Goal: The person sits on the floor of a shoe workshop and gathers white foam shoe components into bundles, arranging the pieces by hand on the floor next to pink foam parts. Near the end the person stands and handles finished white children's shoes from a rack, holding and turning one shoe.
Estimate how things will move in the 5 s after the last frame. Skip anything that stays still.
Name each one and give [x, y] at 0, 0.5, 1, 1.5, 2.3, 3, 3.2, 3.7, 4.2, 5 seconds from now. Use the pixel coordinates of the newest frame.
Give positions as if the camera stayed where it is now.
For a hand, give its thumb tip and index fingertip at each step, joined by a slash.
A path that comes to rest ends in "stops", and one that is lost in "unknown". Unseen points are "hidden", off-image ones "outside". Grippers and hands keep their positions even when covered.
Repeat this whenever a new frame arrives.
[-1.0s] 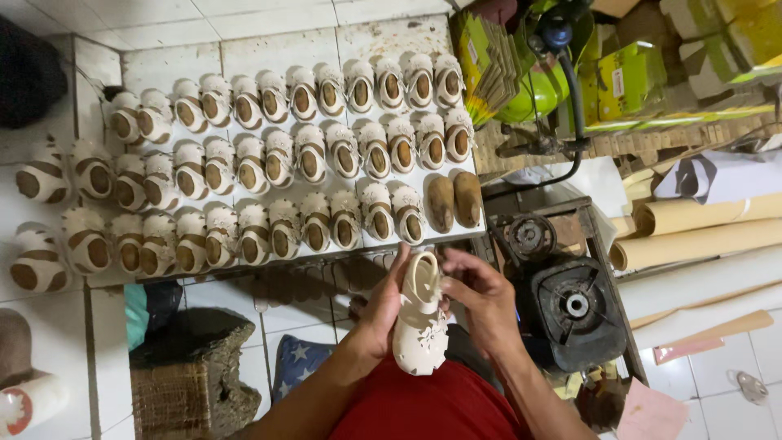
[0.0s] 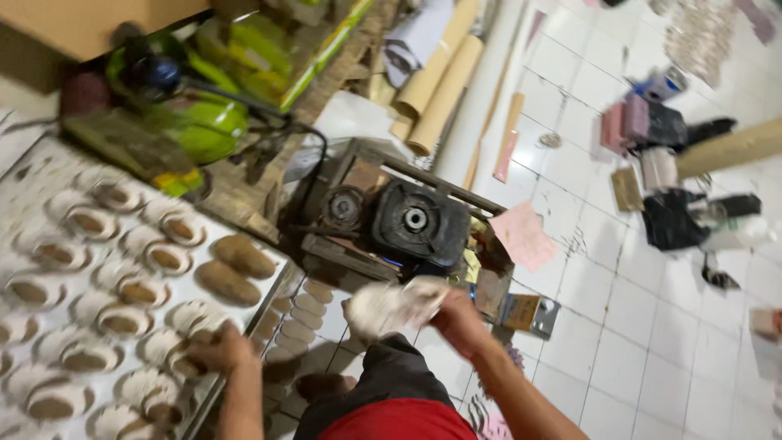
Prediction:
white child's shoe: [393, 308] [541, 146] stops
white child's shoe: [202, 324] [178, 382] outside outside outside outside outside [257, 438] [306, 435] [534, 184]
white child's shoe: [169, 352] [169, 352] [169, 352] [169, 352] [169, 352] [169, 352] [169, 352] [169, 352] [169, 352] [184, 357]
brown wooden shoe last: [153, 353] [149, 344] [235, 415] [269, 420] [266, 378] [210, 310] stops
left hand: [225, 315]/[185, 324] [106, 384]/[135, 337] [227, 409]/[230, 392] outside/[233, 416] outside/[237, 439] outside outside [222, 420]/[233, 420] [271, 401]/[257, 358] [169, 380]/[162, 353]
right hand: [430, 291]/[416, 281] [363, 289]/[357, 274] [268, 433]/[262, 412] outside [248, 374]/[252, 377] [223, 339]/[186, 346] [217, 353]/[179, 348] [276, 403]/[244, 360] [312, 378]/[288, 366] [525, 283]/[509, 267]

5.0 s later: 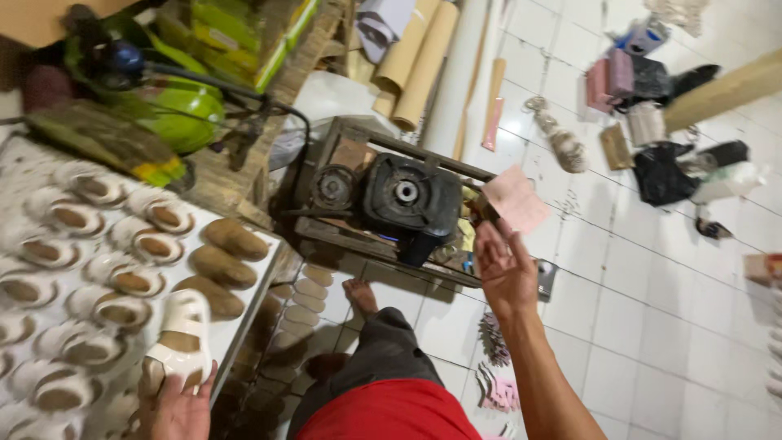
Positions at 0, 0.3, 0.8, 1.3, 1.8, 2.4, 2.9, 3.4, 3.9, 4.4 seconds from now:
white child's shoe: [180, 342] [199, 406] outside [270, 439] outside outside outside outside [324, 378] [518, 212]
white child's shoe: [130, 402] [130, 402] [130, 402] [130, 402] [130, 402] [130, 402] [130, 402] [130, 402] [130, 402] [154, 385]
brown wooden shoe last: [171, 352] [163, 402] [267, 402] [283, 387] [186, 341] [189, 326] stops
left hand: [166, 365]/[157, 341] [128, 418]/[177, 360] [207, 411]/[234, 399] [230, 415]/[244, 395] outside outside outside/[198, 434] outside/[217, 392] [171, 366]/[119, 402] [168, 380]/[129, 373]
right hand: [516, 236]/[500, 223] [310, 314]/[300, 293] [274, 417]/[262, 406] [281, 418]/[304, 400] [194, 358]/[163, 367] [195, 414]/[192, 406] [242, 434]/[222, 424] [263, 375]/[239, 347] [334, 347]/[308, 334] [531, 276]/[522, 254]

